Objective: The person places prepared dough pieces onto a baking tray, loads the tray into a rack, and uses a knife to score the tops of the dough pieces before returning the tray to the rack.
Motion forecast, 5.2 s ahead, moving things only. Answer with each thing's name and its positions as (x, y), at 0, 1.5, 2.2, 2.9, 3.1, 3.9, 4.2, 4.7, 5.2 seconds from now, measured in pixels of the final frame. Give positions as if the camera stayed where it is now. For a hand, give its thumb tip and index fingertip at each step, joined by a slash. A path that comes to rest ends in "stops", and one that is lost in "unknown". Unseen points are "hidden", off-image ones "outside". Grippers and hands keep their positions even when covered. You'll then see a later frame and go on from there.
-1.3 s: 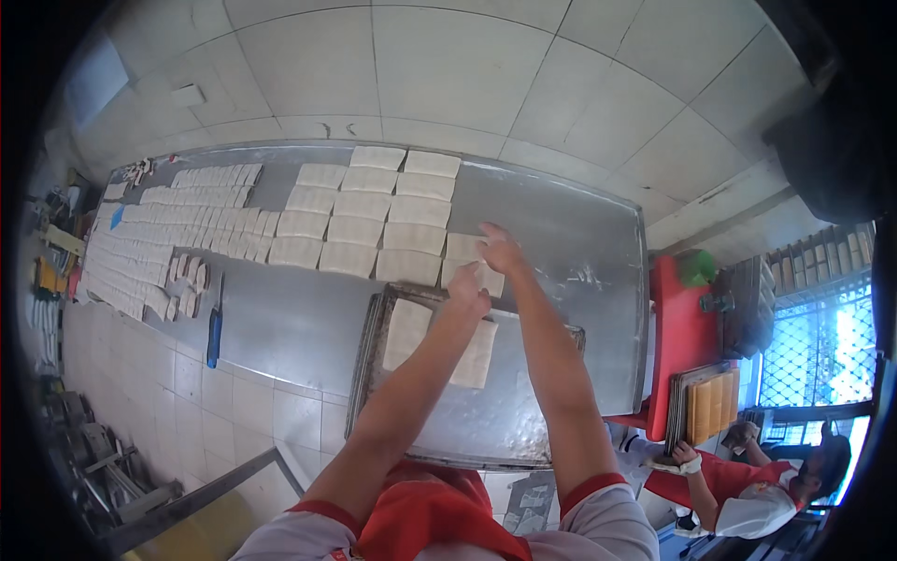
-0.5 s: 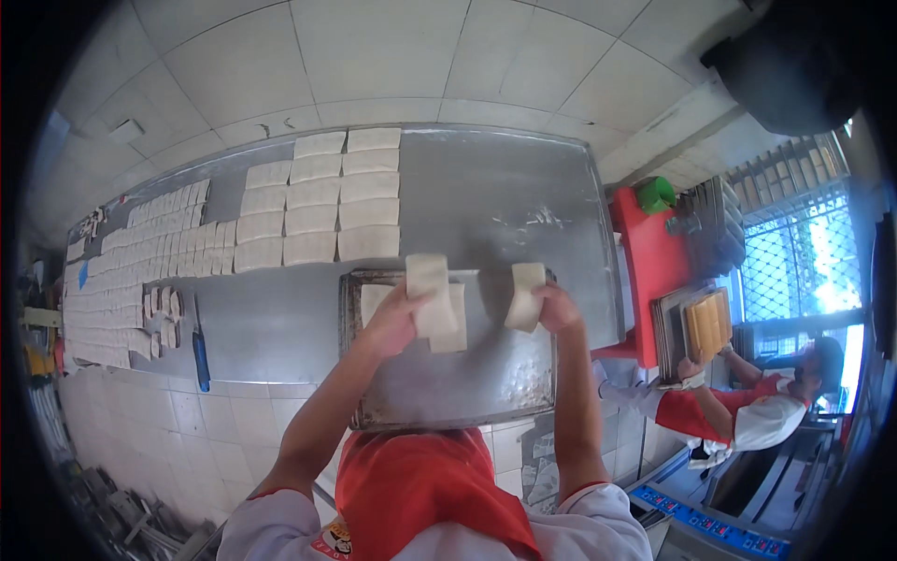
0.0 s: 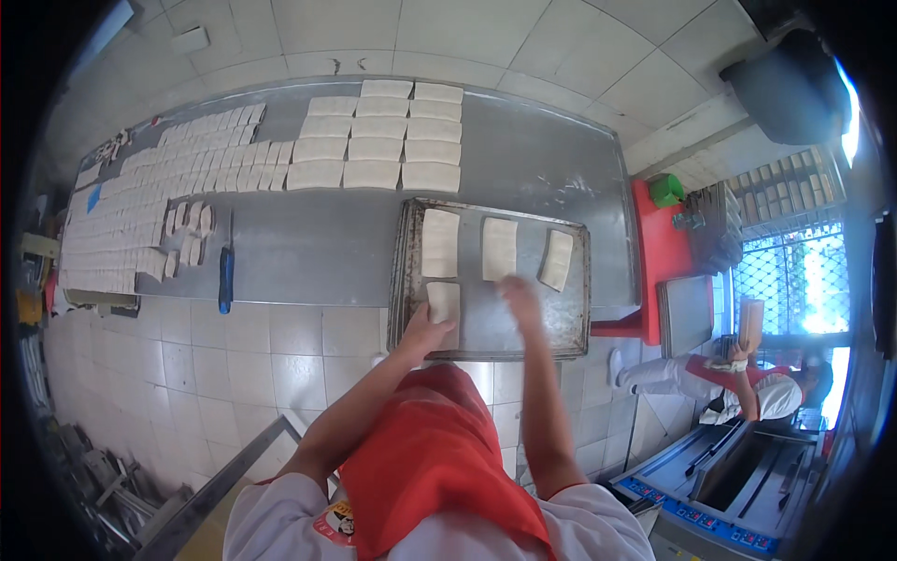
metal baking tray: (498, 283) (498, 283) (498, 283) (501, 285) (491, 285) (502, 383) outside outside outside
rectangular dough piece: (440, 243) (440, 243) (440, 243) (438, 240) (424, 237) (519, 271) (566, 552) hidden hidden
rectangular dough piece: (499, 250) (499, 250) (499, 250) (501, 251) (491, 250) (538, 353) outside hidden hidden
rectangular dough piece: (556, 261) (556, 261) (556, 261) (548, 255) (541, 258) (563, 422) outside hidden hidden
rectangular dough piece: (443, 314) (450, 312) (450, 312) (453, 314) (427, 315) (423, 322) (484, 524) outside outside
rectangular dough piece: (371, 174) (452, 223) (505, 316) (498, 313) (486, 316) (449, 381) (443, 544) outside outside
rectangular dough piece: (430, 177) (537, 265) (548, 321) (545, 319) (532, 326) (469, 456) outside outside outside
left hand: (451, 323)/(439, 307) (444, 216)/(451, 205) (529, 297)/(514, 264) (447, 276)/(419, 257) (395, 290)/(386, 289) (435, 237)/(443, 235) (526, 459)/(547, 461) outside outside
right hand: (500, 283)/(505, 279) (559, 251)/(542, 240) (562, 292)/(569, 285) (577, 313)/(585, 300) (560, 318)/(564, 318) (467, 491)/(508, 473) outside outside outside

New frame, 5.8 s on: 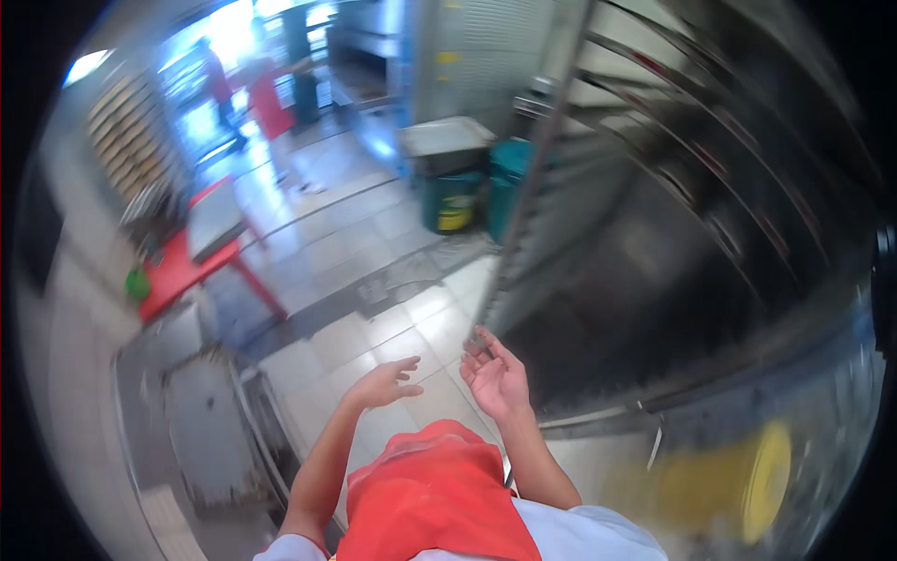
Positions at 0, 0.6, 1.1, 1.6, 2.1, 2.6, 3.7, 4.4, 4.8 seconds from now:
rectangular dough piece: (199, 548) (199, 548) (208, 550) (187, 521) (208, 490) stops
rectangular dough piece: (178, 509) (178, 509) (183, 512) (160, 462) (202, 450) hidden (186, 452) stops
rectangular dough piece: (189, 549) (189, 549) (189, 549) (189, 549) (189, 549) (208, 559) (238, 470) stops
rectangular dough piece: (169, 511) (169, 511) (169, 511) (169, 511) (169, 511) (176, 522) (182, 401) stops
rectangular dough piece: (176, 549) (176, 549) (176, 549) (176, 549) (176, 549) (176, 549) (176, 549) (186, 540) (168, 511)
rectangular dough piece: (158, 513) (158, 513) (158, 513) (158, 513) (158, 513) (158, 513) (158, 513) (160, 511) (137, 439)
left hand: (422, 391)/(418, 358) (231, 536)/(233, 530) (205, 556)/(212, 551) (195, 524)/(191, 524) (210, 488)/(214, 503) outside (240, 464)/(244, 474) (186, 553)/(194, 552) (175, 514)/(172, 514)
right hand: (499, 344)/(481, 332) (190, 470)/(194, 479) (184, 509)/(188, 506) (168, 458)/(166, 459) (202, 449)/(202, 447) (175, 519)/(179, 517) (182, 429)/(176, 419) (158, 509)/(158, 504) (138, 418)/(139, 428)

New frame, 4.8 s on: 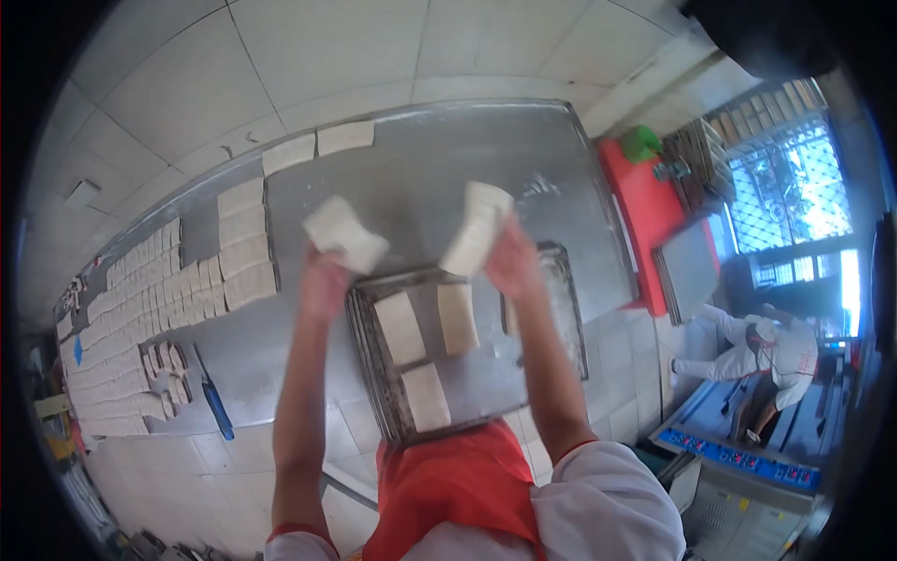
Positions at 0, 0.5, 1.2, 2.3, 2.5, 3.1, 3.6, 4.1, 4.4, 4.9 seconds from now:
stained metal baking tray: (469, 344) (469, 344) (469, 344) (479, 353) (458, 350) outside outside outside outside hidden
rectangular dough piece: (399, 328) (399, 328) (399, 328) (394, 346) (379, 306) (588, 559) hidden hidden hidden hidden
rectangular dough piece: (457, 317) (457, 317) (447, 313) (470, 318) (472, 310) outside hidden hidden hidden hidden
rectangular dough piece: (426, 397) (426, 397) (426, 397) (411, 407) (377, 382) (475, 534) outside outside outside hidden
rectangular dough piece: (510, 311) (510, 311) (510, 311) (536, 304) (542, 323) outside hidden hidden hidden hidden
rectangular dough piece: (346, 236) (475, 381) (468, 384) (469, 394) (443, 391) (466, 556) outside outside outside hidden
rectangular dough piece: (476, 229) (522, 368) (515, 370) (524, 386) (501, 402) outside outside outside outside hidden
left hand: (344, 254)/(342, 227) (482, 381)/(467, 357) (467, 321)/(446, 294) (437, 444)/(439, 428) (399, 440)/(400, 416) (408, 493)/(442, 492) outside outside outside (459, 455)/(461, 450)
right hand: (509, 223)/(489, 209) (527, 355)/(526, 342) (529, 302)/(536, 279) (586, 328)/(589, 341) (585, 364)/(573, 374) outside outside outside outside (499, 520)/(495, 500)

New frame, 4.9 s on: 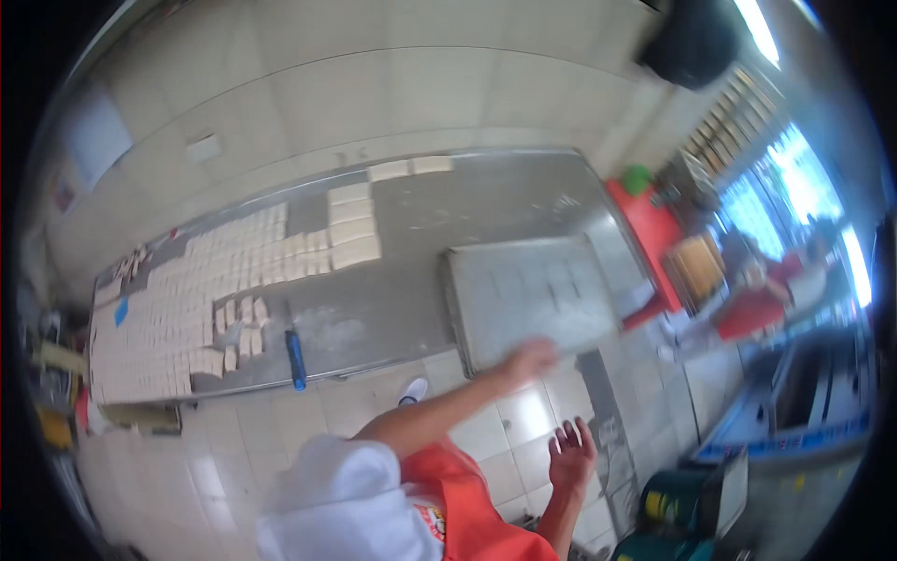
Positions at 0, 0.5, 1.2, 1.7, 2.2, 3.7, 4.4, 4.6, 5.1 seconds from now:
rectangular dough piece: (356, 251) (360, 255) (469, 268) (477, 281) hidden (477, 278) (484, 280) (486, 293) (486, 293)
rectangular dough piece: (352, 230) (357, 234) (504, 240) (523, 274) (528, 273) (528, 273) (528, 273) (528, 273) hidden
rectangular dough piece: (350, 212) (350, 212) (350, 212) (350, 212) (350, 212) (490, 331) (502, 340) stops
left hand: (544, 364)/(545, 361) (356, 260)/(360, 268) (465, 264)/(467, 261) (476, 282)/(462, 273) (341, 205)/(320, 209) (487, 336)/(465, 311) (485, 294)/(465, 265) (468, 268)/(446, 250) (390, 168)/(386, 176)
right hand: (586, 432)/(577, 420) (381, 232)/(384, 236) (518, 235)/(505, 236) (519, 273)/(526, 257) (415, 228)/(413, 232) (518, 332)/(519, 324) (495, 298)/(499, 279) (494, 275)/(502, 257) (436, 166)/(439, 171)

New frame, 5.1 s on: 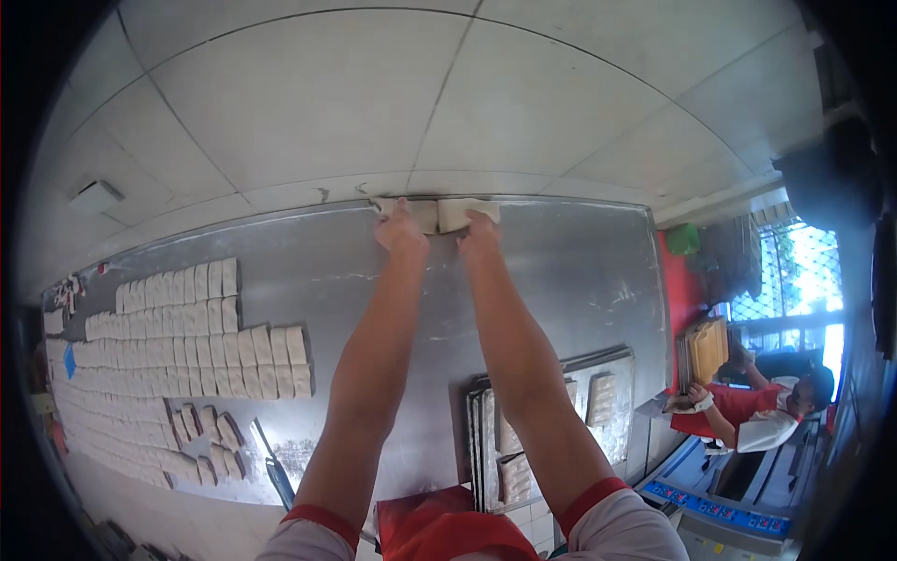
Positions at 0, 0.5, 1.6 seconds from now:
rectangular dough piece: (507, 428) (507, 428) (491, 403)
rectangular dough piece: (514, 480) (514, 480) (500, 467)
rectangular dough piece: (406, 215) (509, 379) (558, 465)
rectangular dough piece: (468, 215) (582, 406) (599, 456)
left hand: (401, 201)/(392, 209) (495, 364)/(508, 356) (506, 480)/(474, 471)
right hand: (473, 208)/(473, 212) (587, 411)/(571, 382) (617, 430)/(625, 421)

